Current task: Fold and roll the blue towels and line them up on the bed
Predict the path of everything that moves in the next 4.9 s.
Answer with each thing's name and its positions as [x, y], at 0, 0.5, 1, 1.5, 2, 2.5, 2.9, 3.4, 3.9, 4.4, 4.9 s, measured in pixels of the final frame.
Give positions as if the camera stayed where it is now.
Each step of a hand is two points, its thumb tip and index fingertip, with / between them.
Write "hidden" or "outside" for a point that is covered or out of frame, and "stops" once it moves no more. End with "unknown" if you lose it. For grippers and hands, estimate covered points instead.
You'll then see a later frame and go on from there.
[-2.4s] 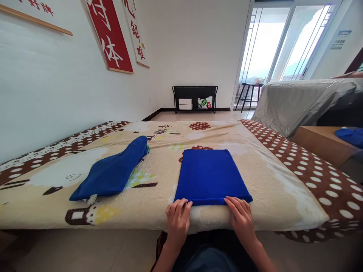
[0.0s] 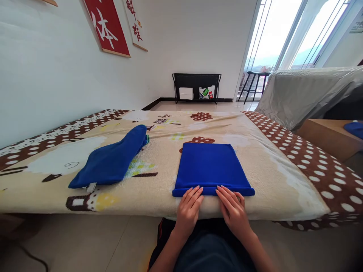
left hand: [198, 202]/[208, 196] [193, 200]/[201, 190] [191, 195]/[196, 186] [175, 198]/[181, 188] [176, 190]/[180, 185] [173, 189]/[176, 187] [173, 193]/[176, 193] [205, 199]/[213, 191] [205, 195]/[211, 185] [185, 190]/[188, 182] [200, 186]/[198, 176]
right hand: [223, 202]/[215, 191] [235, 199]/[233, 188] [230, 195]/[228, 185] [250, 200]/[248, 190] [249, 192]/[247, 187] [250, 189]/[248, 186] [252, 193]/[250, 189] [221, 197]/[214, 189] [217, 196]/[212, 186] [240, 190]/[239, 181] [231, 185]/[233, 175]

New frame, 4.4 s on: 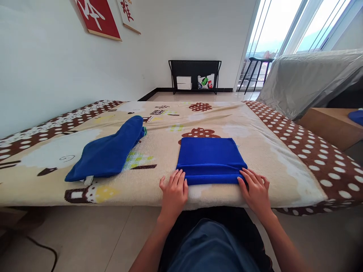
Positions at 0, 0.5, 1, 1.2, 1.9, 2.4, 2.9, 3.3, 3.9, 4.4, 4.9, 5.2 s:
left hand: [184, 181]/[187, 173] [200, 177]/[197, 167] [214, 177]/[214, 168] [201, 172]/[198, 162] [175, 182]/[181, 174] [172, 177]/[177, 171] [199, 179]/[204, 170] [190, 177]/[191, 169] [198, 169]/[195, 163] [210, 172]/[211, 164] [177, 178]/[182, 170] [177, 181]/[185, 172]
right hand: [240, 180]/[239, 172] [231, 175]/[233, 165] [216, 177]/[211, 168] [228, 172]/[226, 163] [250, 183]/[244, 175] [253, 177]/[246, 175] [226, 180]/[216, 173] [235, 176]/[233, 167] [224, 167]/[222, 162] [213, 170]/[209, 165] [245, 174]/[241, 166] [245, 178]/[239, 169]

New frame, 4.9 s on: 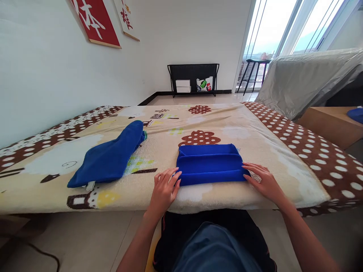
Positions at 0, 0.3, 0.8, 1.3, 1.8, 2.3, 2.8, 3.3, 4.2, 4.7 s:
blue towel: [210, 165] [210, 164] [210, 171] [210, 166] [210, 167] [209, 167] [209, 167] [209, 174] [208, 170] [208, 168]
left hand: [178, 181]/[182, 173] [178, 185]/[186, 176] [172, 186]/[181, 179] [209, 180]/[209, 169] [207, 178]/[208, 170] [187, 170]/[186, 163] [178, 184]/[185, 173] [175, 183]/[181, 180] [180, 173]/[179, 166] [178, 180]/[186, 168]
right hand: [246, 176]/[242, 168] [246, 180]/[240, 170] [249, 180]/[242, 180] [214, 176]/[212, 168] [222, 174]/[217, 169] [236, 166]/[235, 161] [243, 179]/[235, 169] [243, 179]/[235, 173] [235, 171]/[236, 162] [238, 175]/[231, 165]

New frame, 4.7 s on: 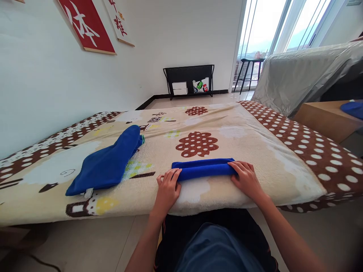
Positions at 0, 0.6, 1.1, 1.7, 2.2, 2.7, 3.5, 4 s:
blue towel: [205, 169] [204, 171] [203, 171] [203, 169] [219, 165] [218, 152] [232, 138] [262, 129]
left hand: [176, 182]/[183, 171] [193, 181]/[198, 167] [183, 180]/[184, 167] [175, 177]/[177, 166] [185, 190]/[186, 180] [213, 188]/[207, 178] [213, 186]/[212, 177] [212, 185]/[212, 176]
right hand: [235, 174]/[228, 165] [216, 179]/[208, 166] [224, 175]/[220, 163] [228, 171]/[226, 162] [242, 152]/[243, 145] [198, 140]/[209, 128] [228, 110]/[244, 104] [258, 100]/[276, 91]

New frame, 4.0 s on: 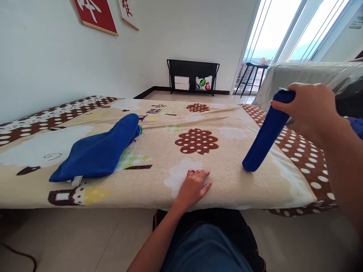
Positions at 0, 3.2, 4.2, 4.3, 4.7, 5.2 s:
blue towel: [268, 132] [267, 141] stops
blue towel with white tag: [98, 153] [119, 134] [220, 155] [219, 162] [214, 162] [213, 163]
blue towel pile with green edging: hidden hidden [103, 154] [103, 154] [100, 152] [90, 144]
left hand: [211, 184]/[211, 174] [106, 112]/[112, 114] [139, 157]/[140, 151] [133, 159]/[132, 151] [117, 158]/[122, 150] [101, 153]/[99, 144]

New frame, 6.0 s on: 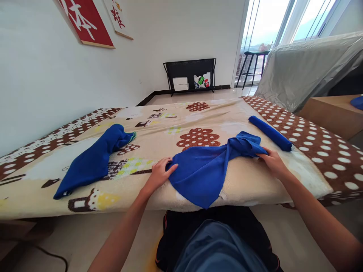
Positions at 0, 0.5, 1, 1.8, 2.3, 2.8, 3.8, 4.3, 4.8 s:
blue towel with white tag: [217, 161] [208, 168] [208, 170] [196, 172] [194, 166] [191, 160] [198, 160] stops
left hand: [175, 166]/[174, 161] [153, 157]/[152, 154] [152, 159]/[153, 161] [123, 161]/[123, 168] unknown
right hand: [255, 153]/[253, 152] [283, 180]/[278, 170] [248, 147]/[248, 148] [267, 136]/[267, 132] unknown

